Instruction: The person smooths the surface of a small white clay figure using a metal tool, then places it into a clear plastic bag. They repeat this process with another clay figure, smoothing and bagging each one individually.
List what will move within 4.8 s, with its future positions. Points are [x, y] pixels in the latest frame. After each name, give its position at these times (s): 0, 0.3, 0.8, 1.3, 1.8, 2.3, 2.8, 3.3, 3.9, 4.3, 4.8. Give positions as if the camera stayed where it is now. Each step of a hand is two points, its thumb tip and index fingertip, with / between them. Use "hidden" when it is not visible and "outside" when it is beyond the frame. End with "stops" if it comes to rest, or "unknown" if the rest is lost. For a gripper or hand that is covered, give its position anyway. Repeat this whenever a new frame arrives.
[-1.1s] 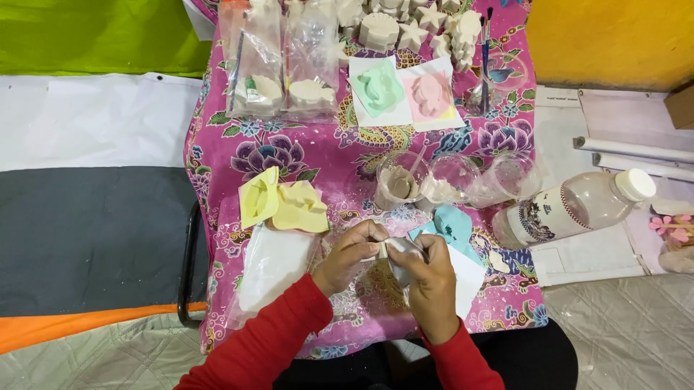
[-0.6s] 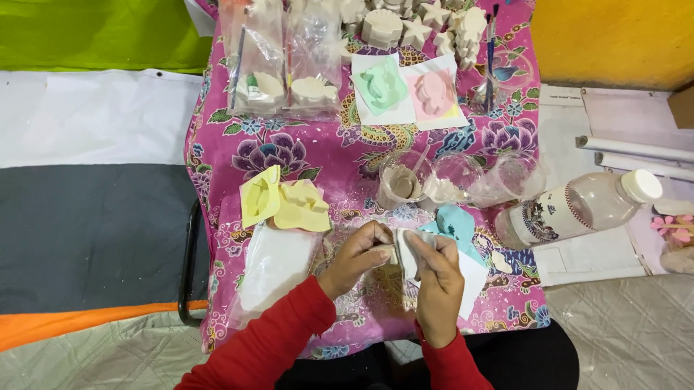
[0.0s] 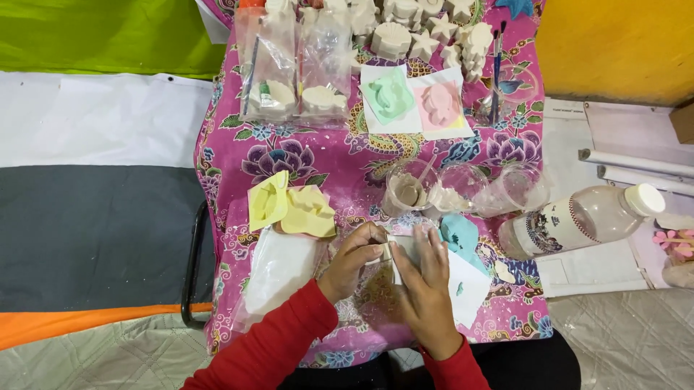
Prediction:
flat gray smoothing tool: [403, 257] [397, 263] [397, 267] [397, 265] [399, 262] [399, 265] [399, 268] [429, 260] [394, 265] stops
left hand: [378, 250]/[383, 244] [381, 254]/[386, 245] [376, 252]/[380, 250] [380, 252]/[379, 250] [384, 256]/[385, 258] [376, 251]/[381, 245] [374, 251]/[383, 248] [370, 242]/[372, 228] [384, 251]/[379, 235] [388, 254]/[385, 235] [386, 254]/[377, 240]
right hand: [398, 280]/[392, 246] [407, 276]/[392, 245] [411, 278]/[388, 248] [411, 276]/[395, 246] [406, 267]/[397, 240] [399, 276]/[393, 251] [411, 284]/[398, 258] [437, 278]/[433, 245] [399, 268]/[390, 250] [401, 273]/[393, 248] [393, 273]/[391, 255]

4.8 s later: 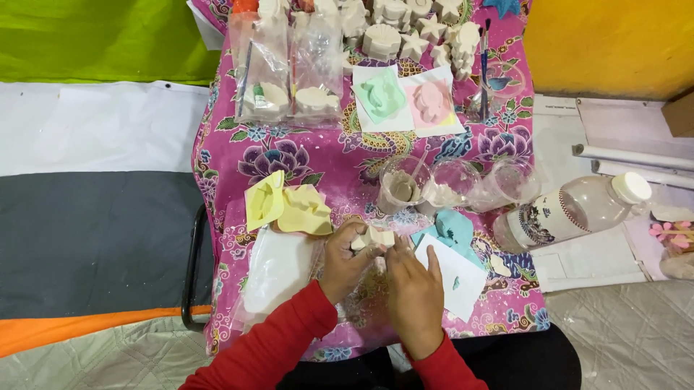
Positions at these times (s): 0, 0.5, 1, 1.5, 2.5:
left hand: [383, 249]/[374, 235] [386, 251]/[375, 237] [372, 238]/[372, 223] [378, 246]/[370, 230] [381, 245]/[376, 229]
right hand: [391, 267]/[388, 250] [393, 266]/[390, 258] [393, 252]/[387, 225] [394, 268]/[387, 246] [396, 270]/[389, 246]

